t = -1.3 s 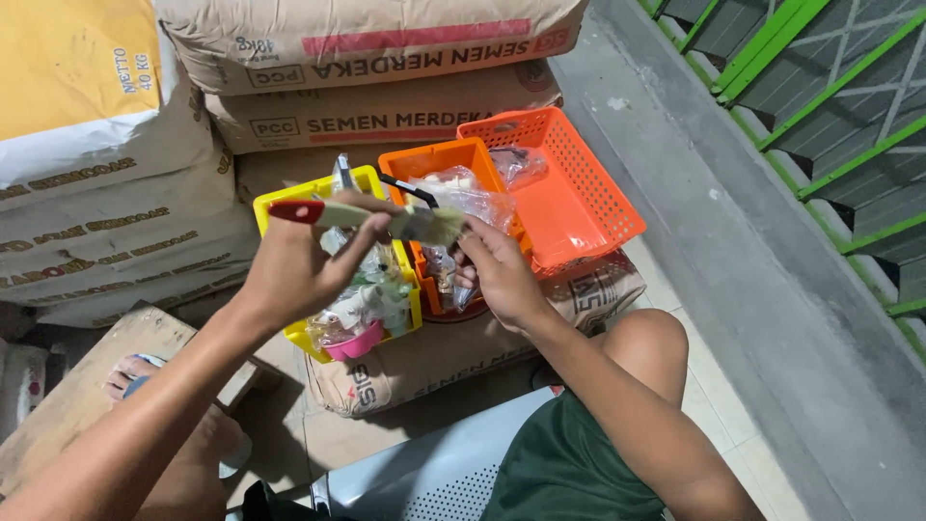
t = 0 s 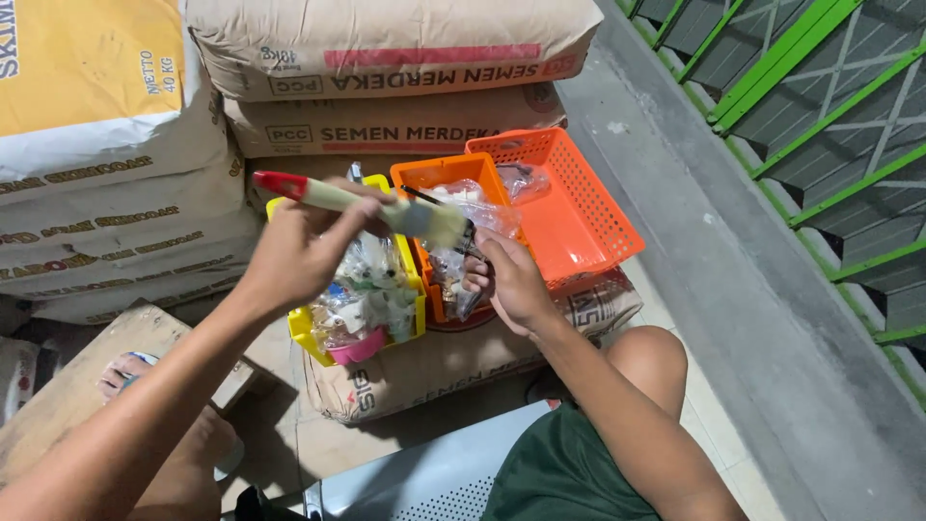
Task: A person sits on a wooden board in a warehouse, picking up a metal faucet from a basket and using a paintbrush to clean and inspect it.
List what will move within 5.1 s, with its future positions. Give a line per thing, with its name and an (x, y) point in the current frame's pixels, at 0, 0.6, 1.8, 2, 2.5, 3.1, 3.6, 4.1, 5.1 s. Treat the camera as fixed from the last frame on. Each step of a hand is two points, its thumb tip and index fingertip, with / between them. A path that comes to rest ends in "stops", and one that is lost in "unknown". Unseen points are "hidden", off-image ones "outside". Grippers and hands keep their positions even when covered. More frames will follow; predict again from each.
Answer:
paintbrush with red-tipped cream handle: (362, 204) (362, 199) (392, 220) (412, 241) (395, 222) (367, 194) (376, 205) (388, 219) (371, 217)
left hand: (377, 215)/(393, 206) (381, 206)/(395, 193) (410, 228)/(421, 217) (417, 243)/(432, 236) (405, 224)/(429, 212) (377, 204)/(392, 187) (398, 220)/(415, 208) (404, 221)/(423, 215) (389, 214)/(407, 212)
right hand: (477, 244)/(458, 228) (481, 242)/(464, 232) (488, 242)/(471, 218) (491, 240)/(475, 230) (479, 245)/(486, 260) (485, 243)/(506, 273) (486, 248)/(483, 259) (472, 259)/(454, 227) (472, 256)/(455, 215)

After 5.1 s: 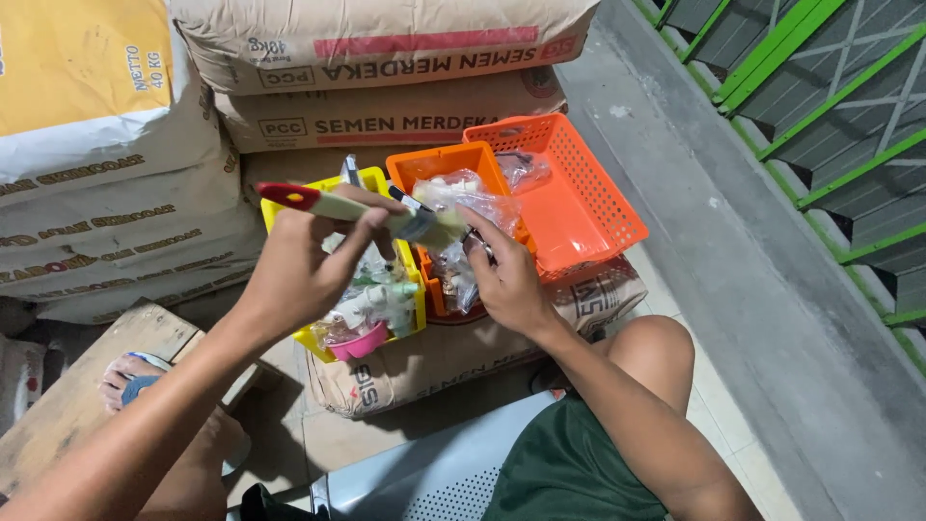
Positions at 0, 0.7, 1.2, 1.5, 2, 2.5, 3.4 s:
paintbrush with red-tipped cream handle: (363, 211) (330, 189) (372, 211) (347, 185) (385, 218) (371, 222) (400, 228)
metal faucet with black lever: (463, 236) (455, 229) (462, 230) (462, 229) (471, 234) (482, 215) (486, 223)
left hand: (381, 208)/(400, 206) (358, 194)/(377, 187) (390, 215)/(408, 207) (375, 196)/(392, 186) (399, 220)/(422, 210) (396, 224)/(414, 215) (412, 228)/(436, 209)
right hand: (469, 248)/(451, 207) (478, 246)/(453, 214) (478, 246)/(452, 225) (480, 242)/(456, 234) (489, 229)/(488, 252) (500, 211)/(481, 224) (481, 229)/(464, 243)

